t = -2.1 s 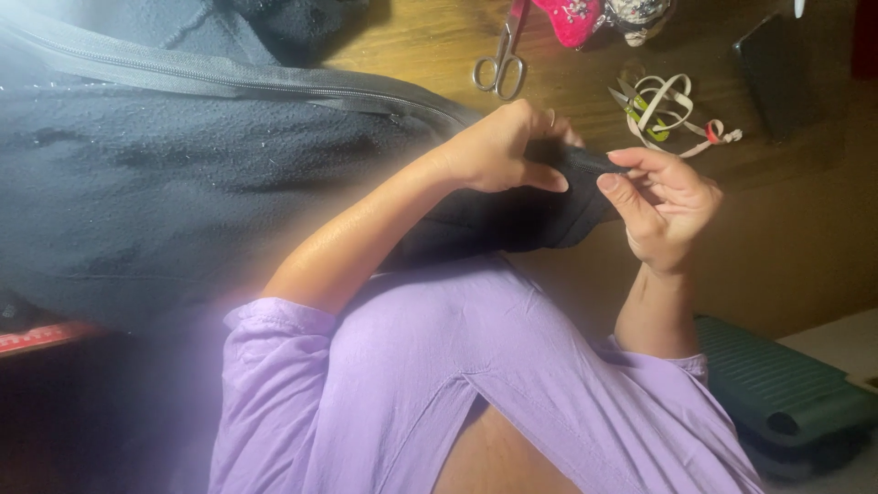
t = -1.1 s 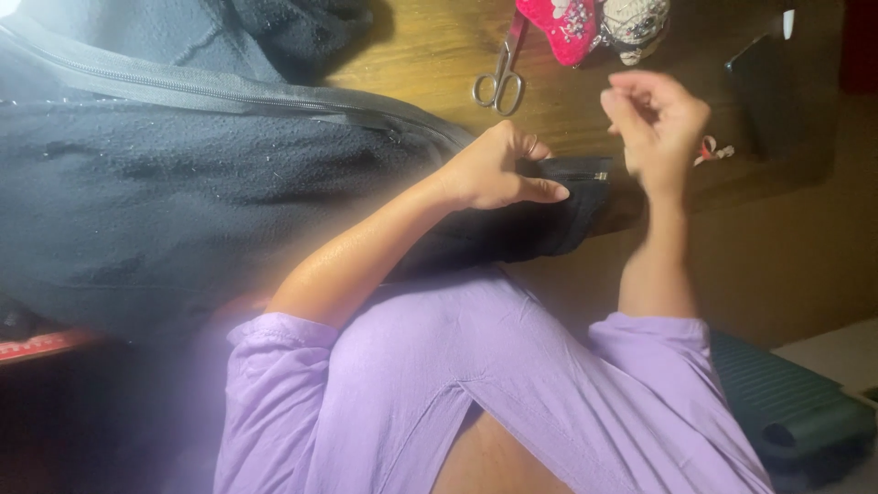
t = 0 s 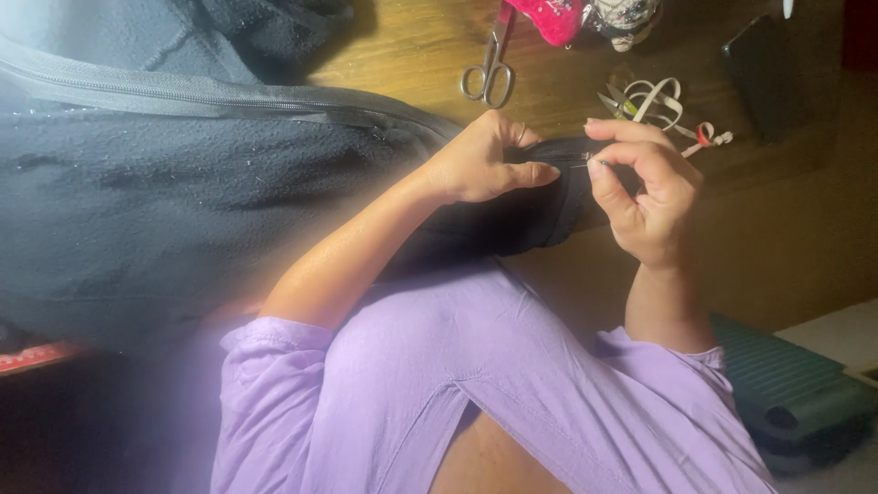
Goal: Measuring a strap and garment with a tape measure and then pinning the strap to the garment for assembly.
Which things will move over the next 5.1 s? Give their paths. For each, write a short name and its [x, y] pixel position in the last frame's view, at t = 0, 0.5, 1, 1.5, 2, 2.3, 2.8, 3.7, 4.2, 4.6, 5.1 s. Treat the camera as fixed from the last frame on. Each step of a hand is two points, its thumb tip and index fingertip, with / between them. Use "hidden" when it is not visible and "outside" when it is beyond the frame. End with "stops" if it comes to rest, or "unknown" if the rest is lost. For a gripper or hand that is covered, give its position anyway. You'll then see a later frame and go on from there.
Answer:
small sewing pin: [589, 161] [575, 165] [581, 159] [574, 155] [565, 151] [564, 151] [566, 151] hidden hidden hidden hidden
left hand: [555, 171]/[538, 179] [555, 176]/[532, 185] [551, 177]/[545, 171] [553, 178]/[550, 165] [553, 171]/[546, 162] [554, 173]/[548, 160] [557, 178]/[550, 165] [558, 181]/[543, 162] [558, 164]/[540, 152] [558, 167]/[549, 162] [557, 157]/[546, 136]
right hand: [592, 153]/[597, 161] [579, 159]/[580, 166] [587, 149]/[588, 167] [577, 140]/[579, 149] [567, 137]/[576, 125] [564, 139]/[573, 133] [571, 136]/[574, 143] [563, 126]/[571, 130] [569, 150]/[562, 127] [565, 165]/[571, 129] [633, 273]/[587, 280]

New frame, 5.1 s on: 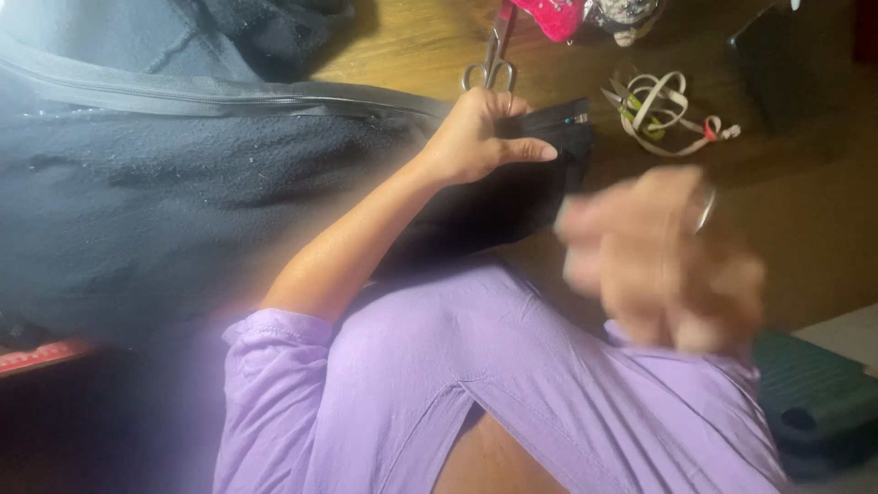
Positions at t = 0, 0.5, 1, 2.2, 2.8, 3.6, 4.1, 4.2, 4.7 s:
dark fleece jacket with zipper: [252, 191] [292, 191] [277, 196] [263, 201] stops
left hand: [554, 153]/[543, 133] [561, 142]/[578, 107] [506, 162]/[518, 105] [519, 163]/[506, 147] [518, 170]/[511, 158] [507, 145]/[526, 145] [523, 158]/[537, 142] [525, 160]/[536, 145] [530, 168]/[526, 150]
right hand: [617, 263]/[576, 272] outside [601, 143]/[609, 138] [593, 165]/[616, 151] [583, 146]/[598, 137] [539, 148]/[552, 135] [547, 154]/[554, 145] [545, 157]/[555, 141] [547, 168]/[556, 150]

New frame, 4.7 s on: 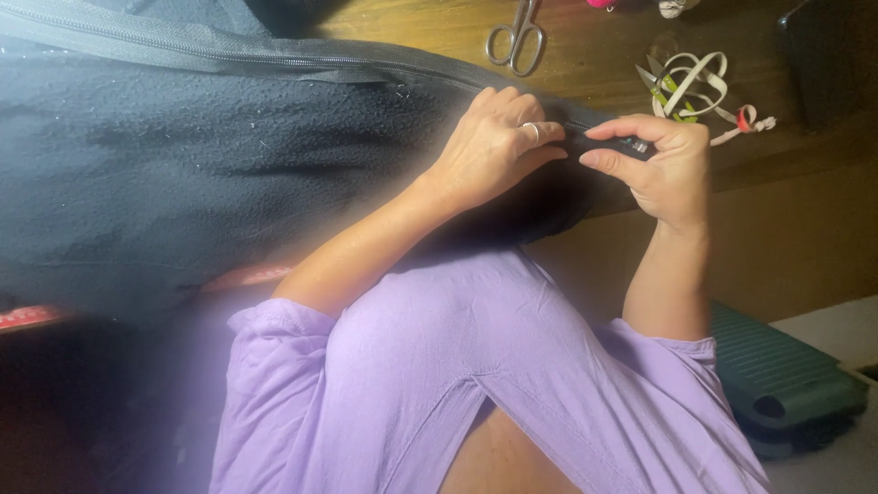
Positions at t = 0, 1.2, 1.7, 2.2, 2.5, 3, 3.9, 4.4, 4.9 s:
left hand: [562, 150]/[560, 130] [572, 144]/[554, 125] [559, 138]/[546, 113] [559, 139]/[547, 122] [559, 131]/[534, 122] [565, 139]/[532, 122] [562, 141]/[547, 118] [567, 128]/[537, 116] [562, 134]/[544, 90]
right hand: [582, 152]/[594, 133] [589, 151]/[603, 131] [603, 143]/[618, 128] [608, 137]/[618, 129] [608, 138]/[616, 129] [606, 141]/[620, 128] [613, 131]/[626, 121] stops

